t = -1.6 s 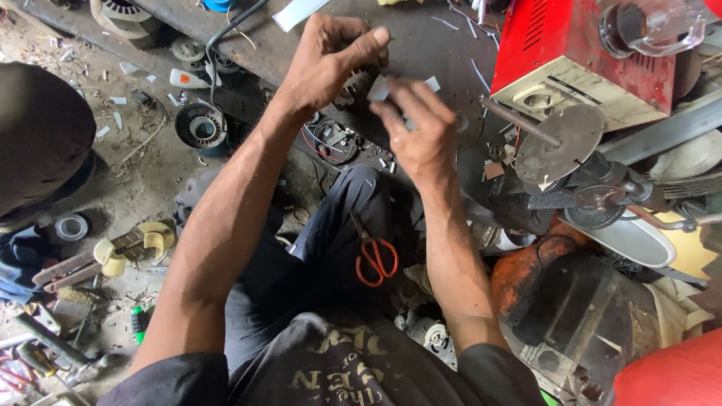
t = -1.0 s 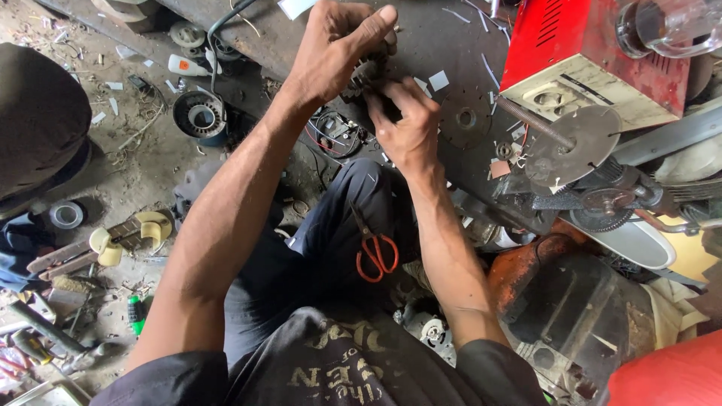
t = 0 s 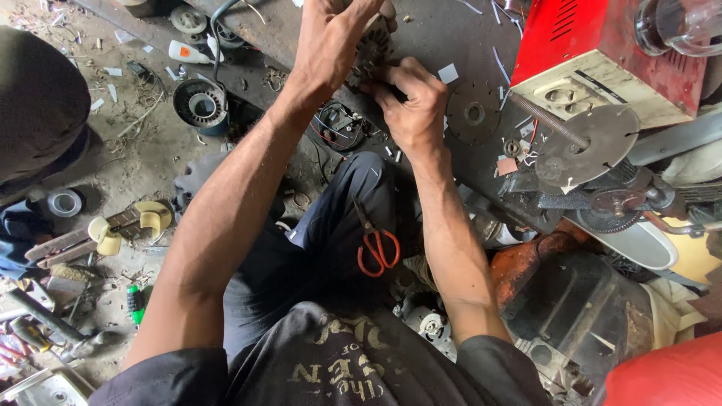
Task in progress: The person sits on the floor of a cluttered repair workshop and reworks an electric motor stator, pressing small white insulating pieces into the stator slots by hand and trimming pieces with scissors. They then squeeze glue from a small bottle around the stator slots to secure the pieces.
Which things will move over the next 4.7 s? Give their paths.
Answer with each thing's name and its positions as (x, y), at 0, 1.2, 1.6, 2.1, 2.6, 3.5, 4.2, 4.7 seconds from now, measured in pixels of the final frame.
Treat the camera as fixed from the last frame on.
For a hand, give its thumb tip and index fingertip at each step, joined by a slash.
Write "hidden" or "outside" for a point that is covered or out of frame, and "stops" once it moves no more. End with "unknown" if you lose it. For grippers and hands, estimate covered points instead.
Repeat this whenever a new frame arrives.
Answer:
slotted metal motor stator: (369, 54) (372, 65) (372, 92) (377, 102) (381, 105) (375, 101) (378, 63) (387, 52)
left hand: outside/(385, 24) (402, 0)/(402, 50) (391, 45)/(416, 65) (396, 82)/(423, 82) (391, 98)/(412, 100) (375, 57)/(409, 85) (426, 9)/(411, 48) (427, 60)/(419, 69)
right hand: (364, 80)/(374, 79) (378, 90)/(380, 90) (368, 129)/(412, 51) (366, 124)/(414, 60) (366, 124)/(410, 69) (369, 134)/(410, 83) (363, 115)/(379, 80) (431, 63)/(436, 56)

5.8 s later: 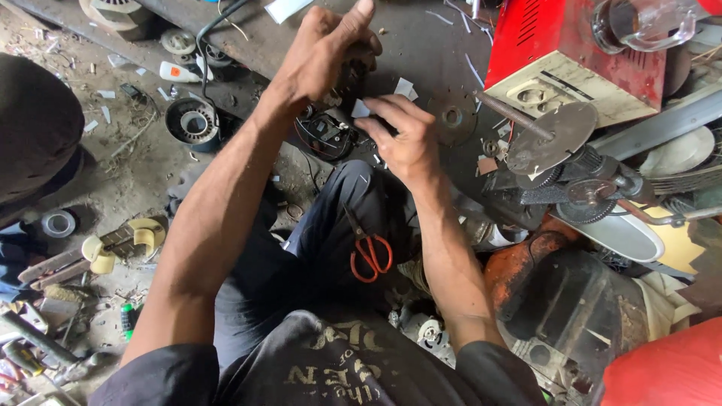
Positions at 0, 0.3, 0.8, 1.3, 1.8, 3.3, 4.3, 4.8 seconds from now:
slotted metal motor stator: (353, 68) (350, 73) (349, 67) (345, 71) (345, 65) (360, 120) (342, 47) (350, 64)
small white insulating piece: (361, 108) (347, 104) (343, 110) (338, 117) hidden hidden hidden hidden
left hand: (370, 4)/(379, 59) (366, 5)/(375, 63) outside/(368, 58) outside/(365, 54) (340, 1)/(367, 54) (357, 126)/(399, 115) (386, 37)/(369, 47) (385, 66)/(381, 77)
right hand: (358, 118)/(363, 101) (349, 111)/(351, 103) (354, 101)/(357, 99) (346, 108)/(352, 106) (354, 107)/(356, 103) (341, 145)/(366, 75) (375, 138)/(378, 122) (394, 71)/(403, 60)

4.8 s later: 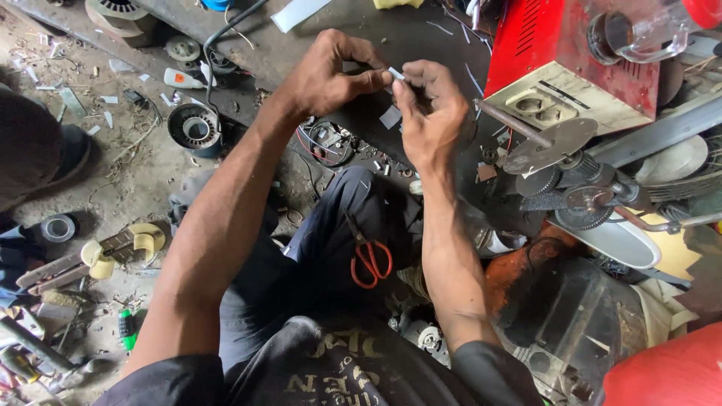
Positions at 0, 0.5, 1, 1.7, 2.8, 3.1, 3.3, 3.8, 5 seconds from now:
slotted metal motor stator: (355, 74) (351, 71) (356, 77) (348, 77) (349, 79) (352, 76) (354, 93) (364, 109) (350, 100)
small white insulating piece: (396, 74) (390, 75) (363, 118) hidden (348, 104) hidden hidden hidden hidden
left hand: (390, 76)/(386, 87) (389, 70)/(395, 78) (382, 7)/(381, 77) (373, 11)/(365, 59) (365, 16)/(368, 65) (361, 24)/(376, 52) (370, 13)/(383, 39) (384, 49)/(365, 72) outside/(372, 51)
right hand: (398, 81)/(407, 70) (380, 88)/(400, 62) (361, 128)/(365, 110) (345, 104)/(351, 104) (353, 112)/(356, 108) (343, 110)/(363, 92) (345, 135)/(392, 52) (342, 131)/(380, 79) (375, 116)/(376, 122)

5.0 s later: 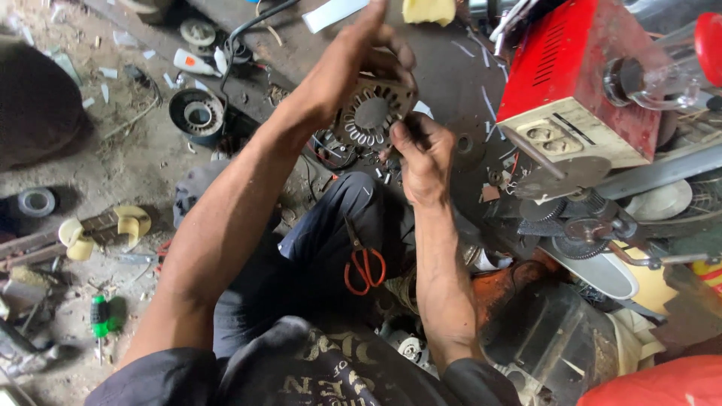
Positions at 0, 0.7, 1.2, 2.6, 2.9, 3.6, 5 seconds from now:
slotted metal motor stator: (373, 111) (373, 62) (387, 65) (392, 84) (389, 85) (386, 85) (390, 138)
small white insulating piece: hidden hidden (415, 120) (379, 113) hidden hidden hidden
left hand: (374, 1)/(404, 67) (415, 58)/(402, 57) (429, 66)/(405, 75) (411, 40)/(413, 66) (406, 39)/(413, 67) (394, 35)/(408, 69) (384, 125)/(423, 147)
right hand: (394, 129)/(392, 134) (428, 114)/(427, 104) (424, 123)/(415, 115) (377, 119)/(383, 111) (384, 109)/(388, 113) (374, 108)/(381, 108) (372, 167)/(416, 115)

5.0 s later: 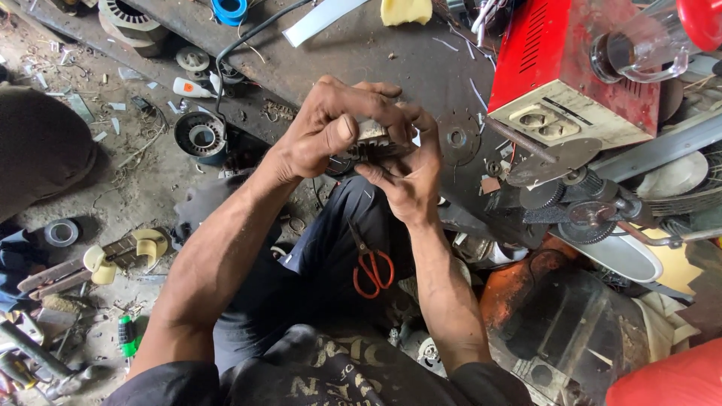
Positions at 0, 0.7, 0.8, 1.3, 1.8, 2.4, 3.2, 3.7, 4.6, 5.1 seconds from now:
slotted metal motor stator: (372, 140) (378, 150) (379, 153) (365, 100) (362, 84) (370, 93) (364, 100) (363, 96) (361, 105) (380, 138)
small white insulating piece: hidden hidden hidden (421, 137) (400, 138) (403, 94) hidden hidden hidden hidden
left hand: (352, 128)/(404, 145) (355, 160)/(419, 149) (356, 161)/(418, 150) (353, 75)/(390, 89) (398, 74)/(390, 86) (402, 86)/(398, 99) (377, 41)/(390, 81) (369, 40)/(384, 79) (353, 45)/(391, 100) (379, 107)/(386, 149)
right hand: (361, 169)/(400, 114) (364, 170)/(400, 133) (361, 169)/(387, 130) (413, 141)/(448, 97) (405, 145)/(400, 142) (391, 107)/(411, 82) (366, 127)/(369, 118) (370, 119)/(374, 124) (370, 135)/(421, 85) (364, 159)/(401, 105)

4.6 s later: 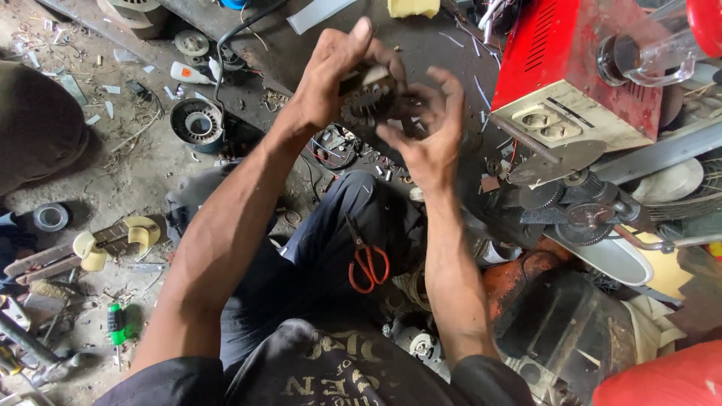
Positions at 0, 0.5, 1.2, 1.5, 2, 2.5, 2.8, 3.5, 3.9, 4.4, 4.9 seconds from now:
slotted metal motor stator: (368, 95) (385, 130) (386, 142) (368, 87) (379, 90) (380, 78) (382, 87) (378, 92) (375, 93) (377, 80) (375, 78)
small white insulating piece: (394, 125) (394, 125) (394, 125) (394, 125) (394, 125) (396, 140) (422, 90) (416, 80) (406, 94) (435, 98) (439, 120)
left hand: (363, 31)/(398, 92) (389, 96)/(392, 141) (400, 112)/(381, 151) (391, 54)/(393, 95) (414, 59)/(396, 97) (409, 45)/(399, 84) (419, 93)/(407, 101) (411, 76)/(414, 85) (401, 44)/(402, 79) (423, 75)/(409, 79) (405, 88)/(406, 75)
right hand: (374, 127)/(427, 78) (367, 152)/(407, 98) (363, 155)/(395, 118) (407, 132)/(417, 118) (395, 131)/(398, 121) (389, 148)/(398, 131) (421, 93)/(429, 82) (398, 89)/(419, 65) (395, 103)/(404, 85) (426, 106)/(439, 94) (437, 125)/(440, 119)

